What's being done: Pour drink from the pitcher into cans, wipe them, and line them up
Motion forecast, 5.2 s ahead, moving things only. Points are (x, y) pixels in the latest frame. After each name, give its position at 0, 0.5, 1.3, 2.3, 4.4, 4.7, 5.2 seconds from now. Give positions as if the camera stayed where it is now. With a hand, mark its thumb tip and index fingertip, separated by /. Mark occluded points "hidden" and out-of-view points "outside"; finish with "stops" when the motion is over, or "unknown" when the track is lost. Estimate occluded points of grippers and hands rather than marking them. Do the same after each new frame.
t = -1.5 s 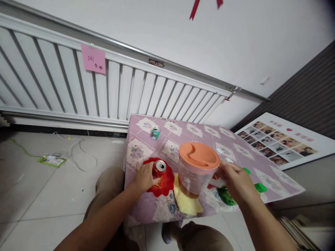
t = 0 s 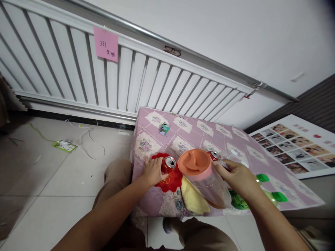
right hand: (212, 162)/(217, 172) (207, 160)/(212, 168) (204, 158)/(213, 168) (203, 159)/(212, 169) stops

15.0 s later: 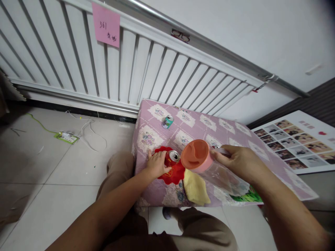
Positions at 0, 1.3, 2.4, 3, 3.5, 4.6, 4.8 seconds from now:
clear pitcher with orange lid: hidden (207, 168) (207, 145) (199, 140) stops
yellow cloth: (196, 188) (196, 188) (196, 188) (196, 188) (196, 183) (200, 172) (200, 172)

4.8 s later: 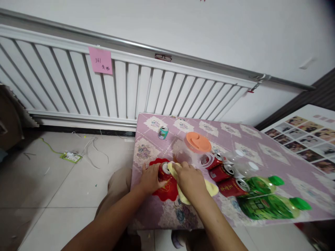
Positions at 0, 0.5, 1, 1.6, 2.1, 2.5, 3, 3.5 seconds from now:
yellow cloth: (194, 184) (193, 189) (196, 186) (199, 178) (200, 182) (197, 177) (196, 185) (200, 180)
right hand: (178, 171)/(174, 165) (178, 175)/(173, 169) (176, 177)/(171, 172) (178, 171)/(175, 168) (178, 174)/(174, 171) (177, 168)/(174, 165) (173, 176)/(170, 174) (181, 171)/(177, 166)

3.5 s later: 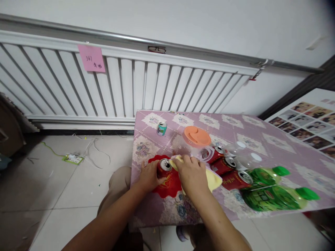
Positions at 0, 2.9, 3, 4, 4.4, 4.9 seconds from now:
red drink can: (164, 169) (163, 158) (161, 160) (169, 173) (173, 180) (207, 202)
yellow cloth: (199, 175) (205, 211) (215, 206) (210, 199) (214, 202) (214, 202)
left hand: (164, 179)/(162, 162) (169, 166)/(162, 153) (167, 168)/(158, 155) unknown
right hand: (179, 167)/(175, 163) (217, 200)/(205, 187) (221, 198)/(216, 184) (192, 193)/(195, 183) (175, 195)/(180, 172) (200, 210)/(213, 193)

